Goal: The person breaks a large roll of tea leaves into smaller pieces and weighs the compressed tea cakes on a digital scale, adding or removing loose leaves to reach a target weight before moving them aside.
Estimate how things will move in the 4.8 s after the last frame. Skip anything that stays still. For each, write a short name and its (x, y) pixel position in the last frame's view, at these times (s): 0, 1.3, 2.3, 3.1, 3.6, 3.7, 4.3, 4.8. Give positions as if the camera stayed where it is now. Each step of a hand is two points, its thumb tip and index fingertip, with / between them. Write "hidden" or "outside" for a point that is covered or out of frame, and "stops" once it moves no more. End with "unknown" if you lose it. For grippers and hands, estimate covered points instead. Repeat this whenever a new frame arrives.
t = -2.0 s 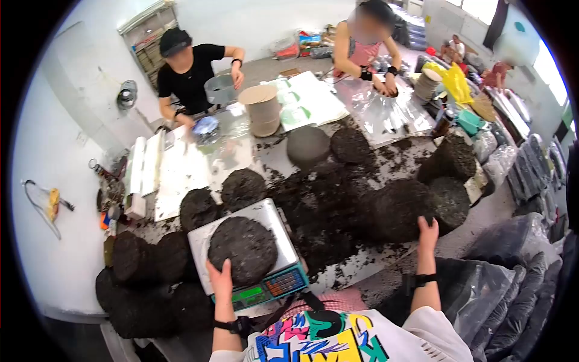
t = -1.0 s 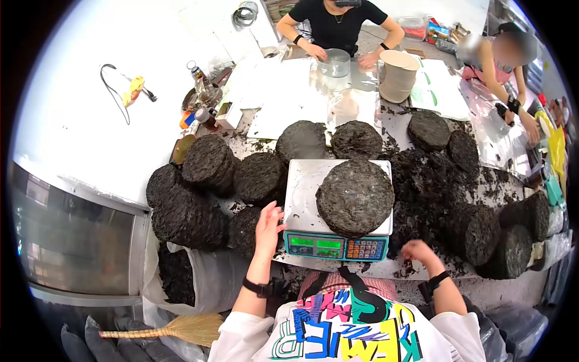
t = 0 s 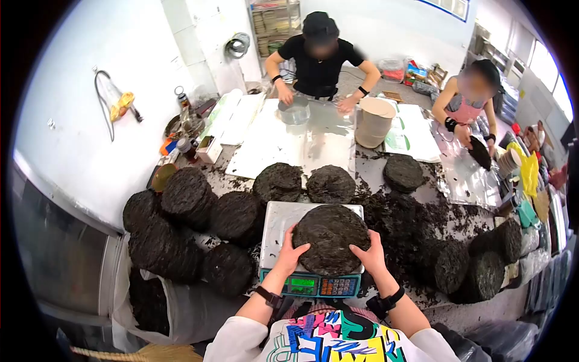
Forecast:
dark round tea cake: (331, 239) (291, 251) (327, 234) stops
flat piece of pressed tea leaves: hidden hidden hidden hidden (406, 218) (413, 222) (343, 220) (388, 232)
left hand: (310, 244)/(299, 224) (214, 269)/(213, 269) (148, 181)/(148, 177) (297, 247)/(287, 230) (279, 262)/(272, 249) (287, 256)/(280, 243) (298, 253)/(292, 237) (252, 265)/(248, 254)
right hand: (352, 246)/(365, 230) (300, 258)/(304, 246) (329, 303)/(327, 301) (408, 240)/(413, 234) (407, 225)/(418, 219) (412, 227)/(423, 221) (350, 232)/(362, 203) (400, 248)/(405, 235)

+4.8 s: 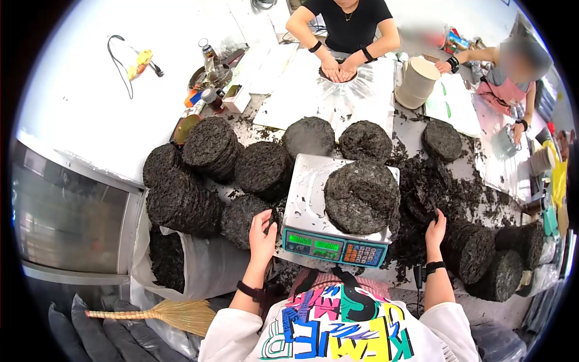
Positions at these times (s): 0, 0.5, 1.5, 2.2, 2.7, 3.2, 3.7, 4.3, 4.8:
dark round tea cake: (362, 197) (367, 197) (480, 167) (472, 178) stops
dark round tea cake: (244, 221) (244, 221) hidden hidden (250, 223) (248, 224) (321, 208) hidden hidden
dark round tea cake: (475, 254) (475, 254) hidden hidden hidden (472, 251) (464, 228) (358, 207) (364, 209)
left hand: (275, 224)/(270, 211) (348, 196)/(339, 174) (308, 185)/(301, 177) (283, 205)/(280, 196) (242, 234)/(227, 235) (227, 237)/(226, 240) (289, 211)/(284, 200) (264, 218)/(268, 210) (344, 195)/(333, 178)
right hand: (431, 223)/(438, 209) (416, 222)/(428, 207) (480, 174)/(482, 187) (436, 180)/(442, 181) (477, 217)/(477, 209) (477, 260)/(477, 273) (475, 257)/(477, 251) (388, 286)/(386, 286) (396, 232)/(405, 217)

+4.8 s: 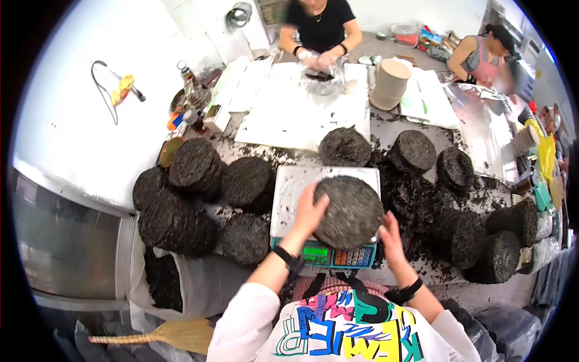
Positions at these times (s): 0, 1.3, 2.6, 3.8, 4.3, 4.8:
dark round tea cake: (347, 212) (276, 142) stops
stack of dark tea cakes: (248, 184) (252, 175) (229, 221) stops
dark round tea cake: hidden hidden (228, 219) (325, 206) (329, 206) (235, 189)
dark round tea cake: (465, 239) hidden hidden (465, 248) (438, 210) (332, 205)
left hand: (325, 200)/(313, 185) (223, 181)/(232, 188) (216, 229)/(202, 233) (307, 211)/(290, 194) (330, 244)/(337, 219) (214, 212)/(217, 207)
right hand: (381, 230)/(388, 214) (332, 233)/(329, 228) (399, 231)/(407, 210) (469, 269)/(482, 268) (451, 223)/(455, 212) (350, 242)/(346, 226)

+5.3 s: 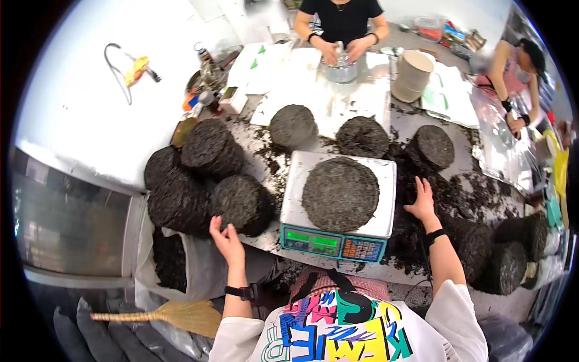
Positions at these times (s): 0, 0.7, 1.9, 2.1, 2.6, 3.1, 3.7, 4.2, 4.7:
dark round tea cake: (340, 194) (340, 194) (340, 194) (340, 194) (340, 194) (346, 193) (470, 151) (472, 165) (470, 169)
flat piece of pressed tea leaves: hidden hidden (409, 182) (346, 193) (424, 209) hidden hidden hidden hidden
left hand: (228, 226)/(214, 218) (309, 192)/(309, 182) (300, 205)/(298, 192) (314, 198)/(313, 186) (278, 200)/(275, 188) (327, 198)/(318, 178) (435, 139)/(426, 121) (212, 209)/(200, 207) (231, 208)/(211, 213)
right hand: (409, 208)/(416, 181) (344, 220)/(339, 193) (422, 191)/(417, 175) (380, 207)/(370, 192) (427, 223)/(428, 215) (395, 219)/(405, 202) (476, 166)/(477, 167) (481, 177)/(471, 183) (506, 219)/(505, 207)

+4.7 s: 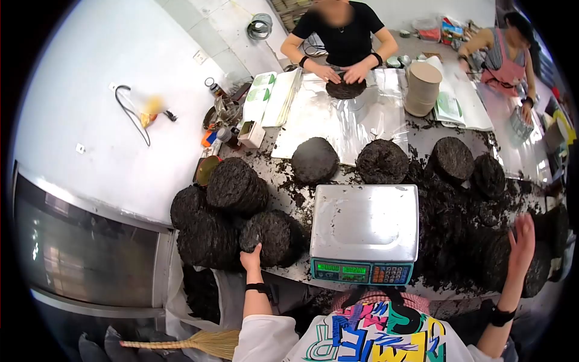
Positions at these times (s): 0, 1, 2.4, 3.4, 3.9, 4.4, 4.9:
dark round tea cake: hidden (486, 238) (375, 222) (395, 220) (393, 221) (399, 222) (317, 181)
left hand: (260, 244)/(241, 249) (258, 241)/(241, 243) (295, 242)/(299, 236) (392, 228)/(392, 206) (395, 228)/(395, 206) (387, 225)/(380, 202) (297, 176)/(288, 174)
right hand: (526, 228)/(525, 215) (495, 254)/(491, 247) (403, 295)/(399, 295) (426, 217)/(425, 204) (413, 211)/(410, 204) (446, 218)/(453, 203) (346, 210)/(354, 191)

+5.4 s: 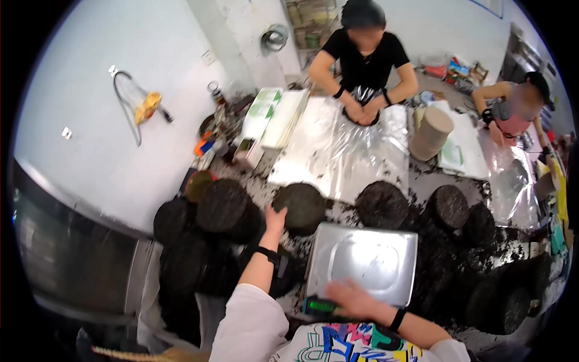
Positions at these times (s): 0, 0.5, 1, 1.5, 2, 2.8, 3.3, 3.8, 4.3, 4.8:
dark round tea cake: hidden (269, 264) (262, 263) (320, 250) (365, 266) (375, 275) (372, 271) (369, 268) (365, 264) (436, 257)
dark round tea cake: hidden hidden (483, 299) (476, 290) (395, 263) (379, 251) (375, 253) (362, 256) (316, 234) (362, 262)
left hand: (284, 210)/(271, 204) (261, 276)/(241, 278) (246, 273)/(238, 272) (302, 272)/(295, 261) (361, 280)/(347, 263) (249, 275)/(232, 267) (364, 264)/(350, 240) (356, 265)/(350, 249) (321, 262)/(319, 249) (357, 269)/(345, 251)
right hand: (339, 310)/(332, 289) (481, 297)/(492, 293) (483, 309)/(492, 314) (487, 304)/(484, 299) (415, 309)/(418, 298) (403, 330)/(403, 327) (412, 268)/(414, 259) (421, 259)/(414, 250) (400, 279)/(424, 258) (460, 277)/(459, 268)

